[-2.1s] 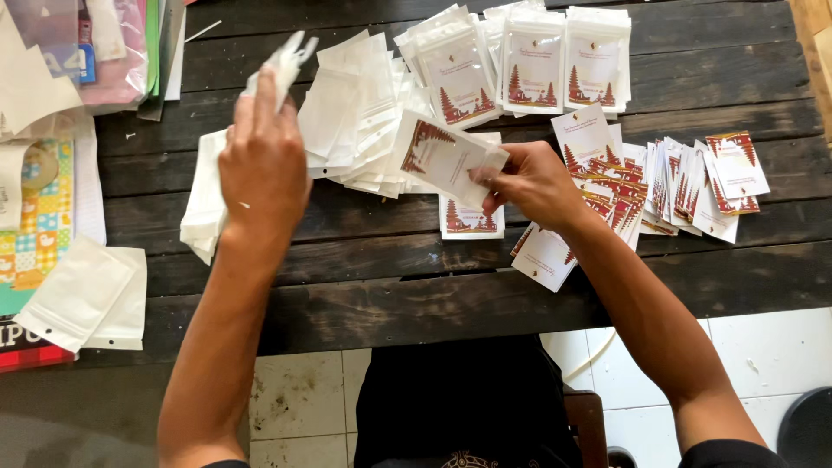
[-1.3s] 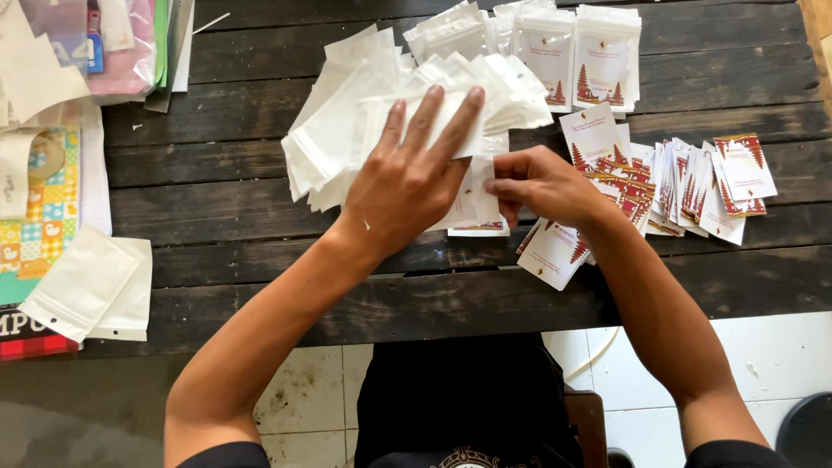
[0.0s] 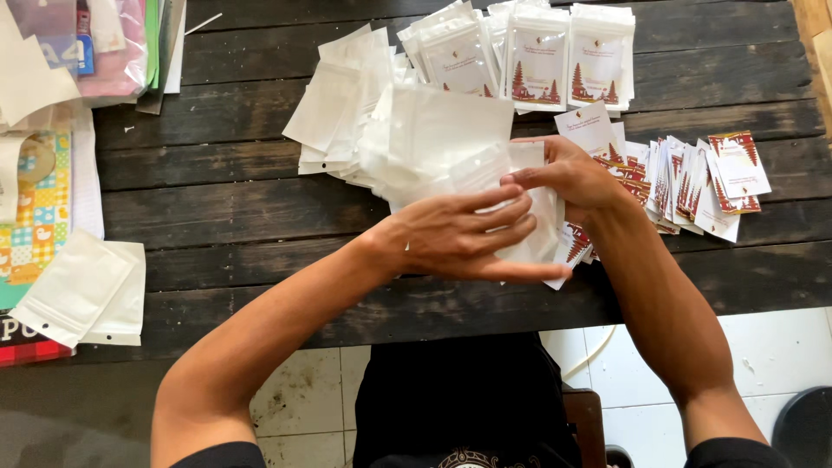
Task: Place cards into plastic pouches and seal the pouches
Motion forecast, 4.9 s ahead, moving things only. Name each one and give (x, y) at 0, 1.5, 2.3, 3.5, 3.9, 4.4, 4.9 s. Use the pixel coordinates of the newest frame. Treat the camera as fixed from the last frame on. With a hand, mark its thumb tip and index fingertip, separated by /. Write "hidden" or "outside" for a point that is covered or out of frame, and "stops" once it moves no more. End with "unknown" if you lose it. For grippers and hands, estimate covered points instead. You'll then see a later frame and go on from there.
bundle of empty white pouches: (458, 169) (731, 54) (731, 63) (748, 56) (752, 58) (748, 64) (748, 64)
left hand: (517, 255)/(568, 278) (447, 219)/(442, 205) (450, 225)/(447, 208) (447, 223)/(447, 197) (447, 223)/(445, 196) (449, 229)/(450, 183) (455, 228)/(463, 182)
right hand: (504, 181)/(505, 177) (738, 74)/(773, 61) (741, 66)/(776, 62) (689, 75)/(736, 42) (703, 78)/(760, 47) (655, 54)/(692, 24) (477, 164)/(484, 138)

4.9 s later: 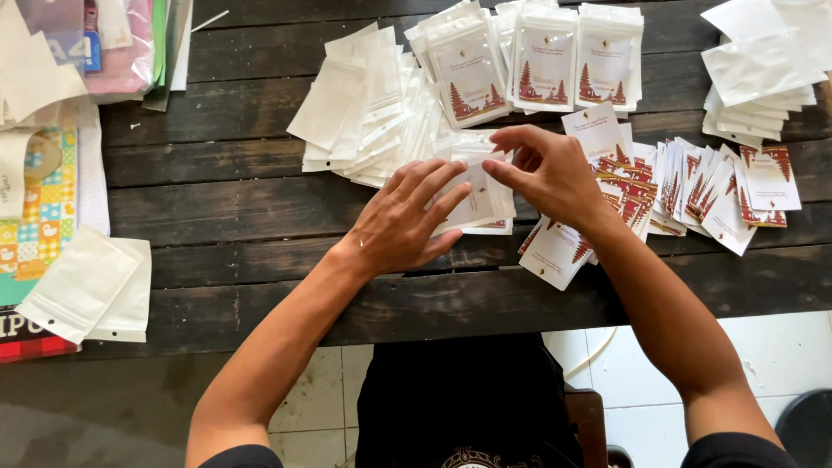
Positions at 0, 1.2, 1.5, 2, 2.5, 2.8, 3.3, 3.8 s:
plastic pouch with printed card: (471, 191) (458, 152) (450, 146) (452, 148) (446, 146) stops
left hand: (464, 227)/(474, 181) (443, 196)/(427, 213) (437, 188)/(428, 212) (437, 191)/(430, 213) (436, 194)/(429, 217) (439, 197)/(430, 222) stops
right hand: (487, 163)/(494, 136) (461, 200)/(454, 196) (462, 211)/(457, 201) (460, 206)/(455, 203) (456, 205)/(459, 214) stops

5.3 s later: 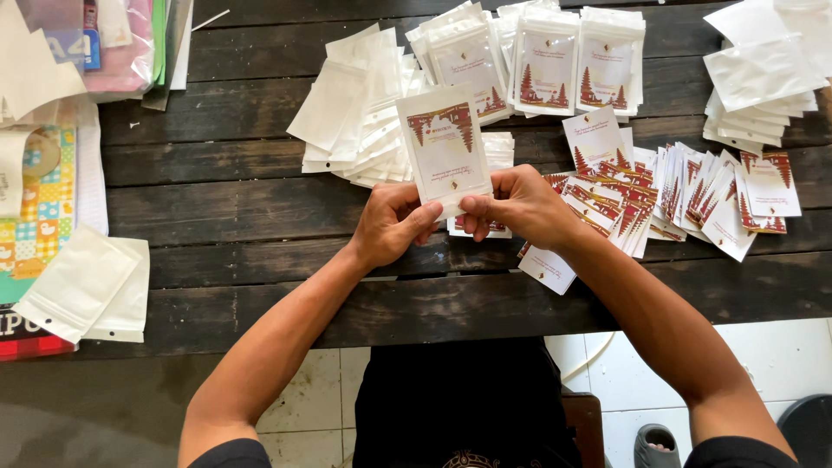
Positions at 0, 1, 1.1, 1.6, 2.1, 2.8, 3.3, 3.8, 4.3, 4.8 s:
plastic pouch with printed card: (443, 149) (453, 144) (452, 145) (440, 161) (439, 183) (419, 205) (416, 201) (417, 197) (409, 187) (407, 185)
left hand: (443, 204)/(436, 227) (386, 168)/(415, 199) (399, 175)/(419, 206) (438, 204)/(427, 231) (435, 266)/(465, 227) (415, 282)/(466, 212) (422, 277)/(461, 211) (425, 276)/(459, 196) (421, 270)/(448, 185) (434, 255)/(452, 181)
right hand: (461, 204)/(461, 216) (467, 200)/(466, 209) (466, 201)/(467, 211) (465, 210)/(472, 221) (470, 224)/(483, 243) (459, 243)/(479, 265) (458, 234)/(477, 258) (462, 243)/(478, 248) (467, 229)/(460, 234) (465, 209)/(479, 229)

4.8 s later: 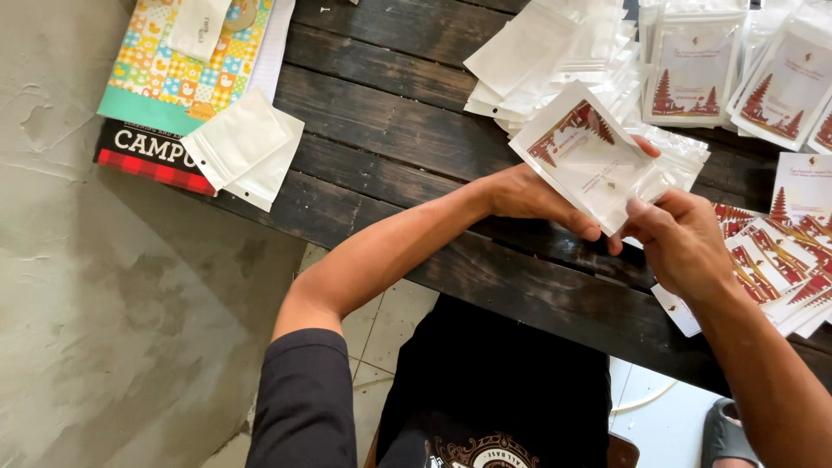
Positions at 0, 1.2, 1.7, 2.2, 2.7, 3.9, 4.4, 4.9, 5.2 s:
plastic pouch with printed card: (585, 156) (602, 180) (604, 183) (598, 164) (606, 154) (630, 147) (638, 142) (606, 127) (601, 141)
left hand: (600, 238)/(654, 168) (605, 259)/(630, 225) (606, 263)/(629, 241) (597, 250)/(650, 177) (620, 205)/(611, 208) (609, 202)/(613, 206) (605, 200)/(611, 206) (559, 182)/(560, 183) (537, 153)/(524, 153)
right hand: (629, 205)/(631, 231) (609, 206)/(611, 185) (605, 202)/(619, 175) (678, 194)/(632, 212) (631, 193)/(629, 200) (652, 189)/(646, 205) (662, 183)/(659, 196) (617, 165)/(626, 151) (638, 155)/(636, 139)

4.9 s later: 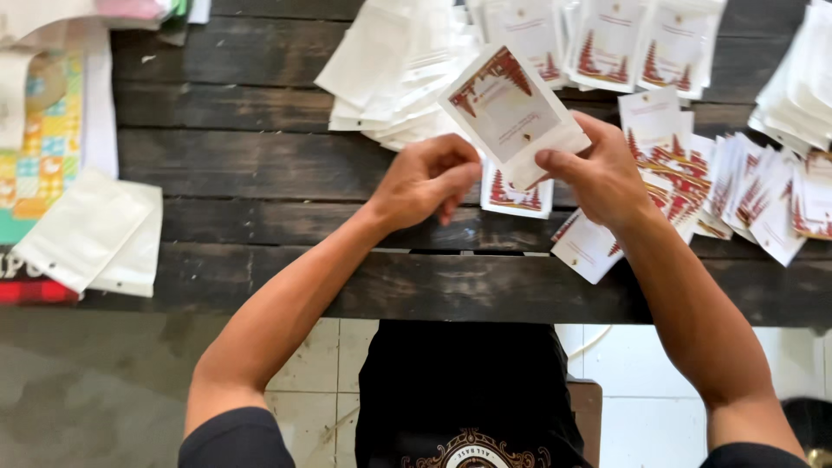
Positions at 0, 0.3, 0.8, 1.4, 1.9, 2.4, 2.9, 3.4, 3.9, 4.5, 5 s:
plastic pouch with printed card: (511, 114) (517, 128) (531, 119) (607, 34) (609, 46) (622, 57) stops
plastic pouch with printed card: (517, 185) (517, 185) (517, 185) (517, 185) (517, 185) (517, 185) (590, 162) (626, 144) stops
empty white plastic pouch: hidden hidden hidden hidden hidden hidden hidden hidden (463, 36) (469, 54) (491, 55)
white card with red temple print: (591, 243) (591, 243) (591, 243) (591, 243) (591, 243) (591, 243) (591, 243) (591, 243) (591, 243) (673, 223) (716, 191)
left hand: (479, 174)/(482, 174) (447, 149)/(437, 150) (476, 161)/(477, 164) (528, 183)/(527, 171) (511, 165)/(534, 127) (506, 160)/(515, 127) (527, 164)/(528, 140) (526, 167)/(536, 142) (471, 111)/(461, 57) (468, 104)/(471, 80) (485, 106)/(484, 102)
right hand: (530, 150)/(537, 135) (550, 137)/(547, 121) (556, 129)/(547, 105) (638, 28)/(643, 66) (638, 34)/(652, 39) (623, 196)/(640, 162) (574, 153)/(605, 117) (620, 181)/(642, 132) (658, 191)/(647, 190) (623, 207)/(621, 203) (690, 170)/(675, 171)

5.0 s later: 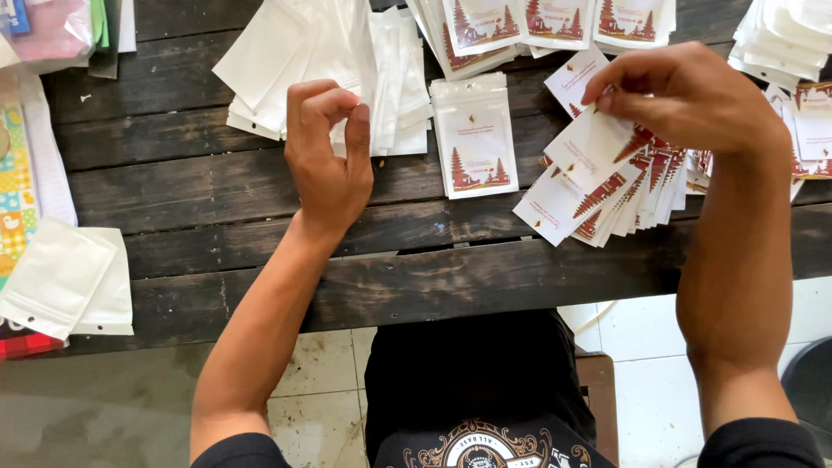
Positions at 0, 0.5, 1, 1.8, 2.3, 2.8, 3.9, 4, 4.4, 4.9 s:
empty white plastic pouch: (346, 55) (477, 95) (475, 115) (423, 90) (404, 136) (403, 139) (370, 121) (371, 120) (346, 110) (339, 109)
white card with red temple print: (598, 143) (483, 210) (516, 205) (471, 207) (492, 224) (479, 222) (467, 127) (459, 127) (486, 110) (439, 147)
left hand: (359, 110)/(359, 105) (396, 124)/(371, 91) (455, 171)/(451, 175) (446, 160)/(442, 157) (425, 236)/(460, 103) (441, 241)/(459, 110) (431, 207)/(429, 101) (432, 203)/(426, 99) (416, 183)/(407, 82) (401, 170)/(390, 71)
right hand: (599, 110)/(586, 114) (464, 160)/(468, 156) (485, 156)/(480, 161) (468, 154)/(465, 162) (460, 175)/(461, 195) (469, 181)/(464, 174) (494, 122)/(499, 82) (498, 117)/(490, 107) (518, 110)/(515, 79) (485, 142)/(469, 128)

